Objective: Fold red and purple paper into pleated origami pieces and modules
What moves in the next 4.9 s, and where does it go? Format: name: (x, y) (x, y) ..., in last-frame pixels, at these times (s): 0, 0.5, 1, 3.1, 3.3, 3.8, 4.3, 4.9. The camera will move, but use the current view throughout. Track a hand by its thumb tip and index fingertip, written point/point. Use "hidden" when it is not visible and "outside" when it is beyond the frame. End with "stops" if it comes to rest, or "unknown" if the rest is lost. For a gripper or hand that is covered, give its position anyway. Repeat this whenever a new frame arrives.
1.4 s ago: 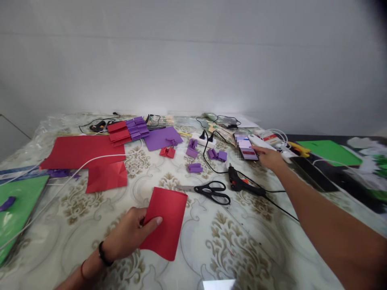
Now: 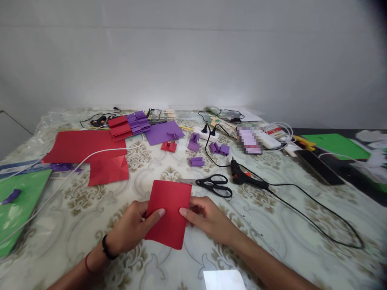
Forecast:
small rectangular red paper sheet: (169, 213) (168, 214) (167, 212) (164, 210) (165, 210) (166, 213) (172, 219) (177, 228)
left hand: (165, 209)/(156, 223) (163, 208)/(146, 220) (163, 207)/(146, 220) (161, 205)/(145, 218) (160, 205)/(144, 217) (162, 207)/(145, 220) (166, 210)/(165, 220) (163, 208)/(162, 196)
right hand: (177, 209)/(182, 219) (245, 148)/(241, 147) (255, 152)/(254, 148) unknown

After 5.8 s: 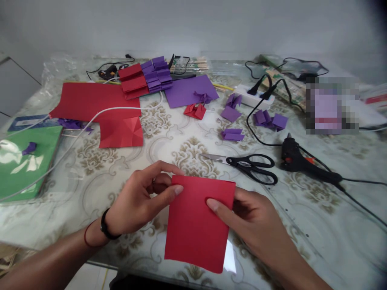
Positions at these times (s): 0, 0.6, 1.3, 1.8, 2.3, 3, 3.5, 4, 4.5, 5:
small rectangular red paper sheet: (199, 223) (195, 227) (193, 229) (193, 231) (194, 238) (189, 226) (196, 208) (197, 206) (193, 189) (192, 192)
left hand: (182, 187)/(182, 178) (183, 187)/(187, 182) (183, 191)/(194, 185) (182, 191)/(192, 187) (184, 191)/(193, 186) (188, 202)/(190, 166) (183, 194)/(194, 163) (183, 194)/(193, 158) (176, 181)/(183, 151) (173, 182)/(177, 152)
right hand: (204, 197)/(199, 201) (199, 200)/(196, 206) (209, 192)/(211, 211) (213, 188)/(214, 205) (215, 186)/(208, 198) (210, 187)/(205, 195) (225, 179)/(219, 181) (227, 177)/(217, 176) (232, 173)/(215, 176) (236, 171)/(217, 176)

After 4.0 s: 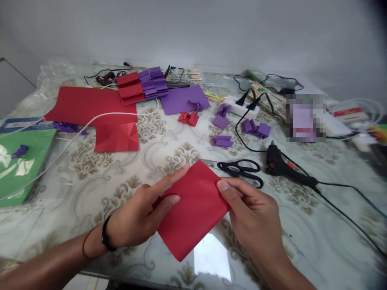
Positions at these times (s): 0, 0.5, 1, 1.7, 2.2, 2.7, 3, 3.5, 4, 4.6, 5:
small rectangular red paper sheet: (190, 209) (185, 193) (185, 195) (184, 192) (184, 191) (182, 188) (182, 189) (183, 187) (182, 184) (179, 177) (180, 175)
left hand: (177, 197)/(186, 163) (170, 185)/(177, 157) (167, 185)/(171, 157) (167, 184)/(173, 157) (167, 181)/(171, 152) (165, 179)/(171, 153) (164, 179)/(170, 152) (165, 179)/(171, 153) (164, 176)/(169, 151) (162, 172)/(165, 144) (166, 171)/(164, 149)
right hand: (217, 181)/(209, 181) (221, 177)/(206, 180) (224, 175)/(208, 180) (207, 181)/(202, 200) (201, 186)/(198, 206) (192, 193)/(188, 222) (190, 195)/(190, 228) (182, 206)/(185, 237) (176, 213)/(185, 235) (174, 213)/(184, 237) (187, 199)/(183, 221)

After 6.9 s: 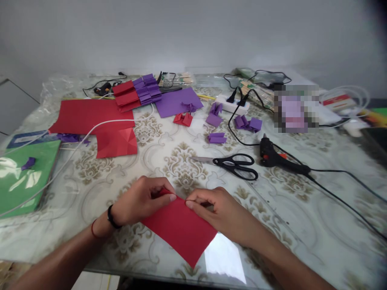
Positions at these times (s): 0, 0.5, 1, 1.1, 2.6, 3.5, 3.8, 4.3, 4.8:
small rectangular red paper sheet: (182, 226) (183, 230) (170, 212) (170, 212) (174, 222) stops
black-handled scissors: (221, 162) (221, 162) (221, 162) (221, 162) (219, 163) (179, 178) (179, 179) (176, 179) (180, 177)
left hand: (175, 196)/(174, 201) (178, 200)/(179, 206) (163, 181)/(162, 187) (163, 181)/(161, 187) (169, 186)/(172, 188) (155, 167)/(159, 181) (153, 170)/(157, 178) (154, 173)/(156, 178) (155, 165)/(158, 177)
right hand: (186, 201)/(187, 213) (184, 206)/(187, 216) (199, 198)/(204, 208) (200, 198)/(205, 208) (232, 170)/(222, 160) (204, 190)/(198, 192) (201, 193)/(192, 194) (200, 192)/(191, 192) (202, 190)/(194, 189)

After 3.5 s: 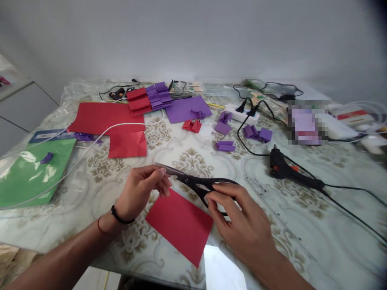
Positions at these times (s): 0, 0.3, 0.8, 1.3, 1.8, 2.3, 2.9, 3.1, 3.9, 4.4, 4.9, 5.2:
black-handled scissors: (189, 181) (190, 183) (186, 182) (190, 181) (194, 180) (195, 180) (195, 180) (196, 180) (197, 180) (209, 183) (212, 190) (202, 207)
left hand: (166, 169)/(169, 183) (164, 172)/(167, 180) (164, 175)/(166, 180) (167, 167)/(168, 180) (168, 171)/(170, 179) (166, 166)/(167, 175) (163, 164)/(166, 176) (162, 165)/(167, 176) (168, 168)/(168, 177) (170, 170)/(172, 174) (174, 173)/(178, 176) (181, 182)/(175, 195)
right hand: (214, 196)/(208, 197) (210, 199)/(202, 199) (210, 198)/(201, 197) (212, 196)/(204, 193) (212, 193)/(206, 189) (215, 192)/(208, 188) (216, 192)/(210, 188) (216, 191)/(210, 186) (216, 190)/(210, 185) (211, 206)/(195, 184) (247, 219)/(194, 208) (244, 229)/(191, 232)

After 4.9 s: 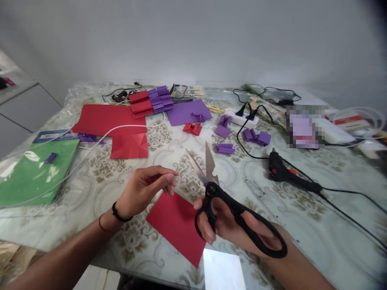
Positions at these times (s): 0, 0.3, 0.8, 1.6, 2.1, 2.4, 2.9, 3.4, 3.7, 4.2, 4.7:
black-handled scissors: (212, 190) (202, 207) (202, 207) (200, 207) (202, 201) (200, 201) (196, 204) (194, 206) (194, 205) (196, 206) (232, 169)
left hand: (175, 174)/(179, 177) (182, 183)/(176, 195) (181, 184)/(178, 194) (182, 184)/(175, 194) (169, 174)/(167, 190) (174, 179)/(169, 196) (182, 185)/(176, 194) (184, 186)/(174, 198) (180, 182)/(173, 201) (176, 175)/(173, 197) (164, 167)/(166, 161)
right hand: (245, 218)/(194, 208) (242, 228)/(191, 231) (240, 223)/(190, 232) (237, 231)/(188, 227) (234, 226)/(188, 218) (230, 228)/(186, 217) (220, 231)/(184, 218) (214, 232)/(184, 220) (215, 233)/(184, 222) (220, 235)/(186, 222) (230, 189)/(213, 179)

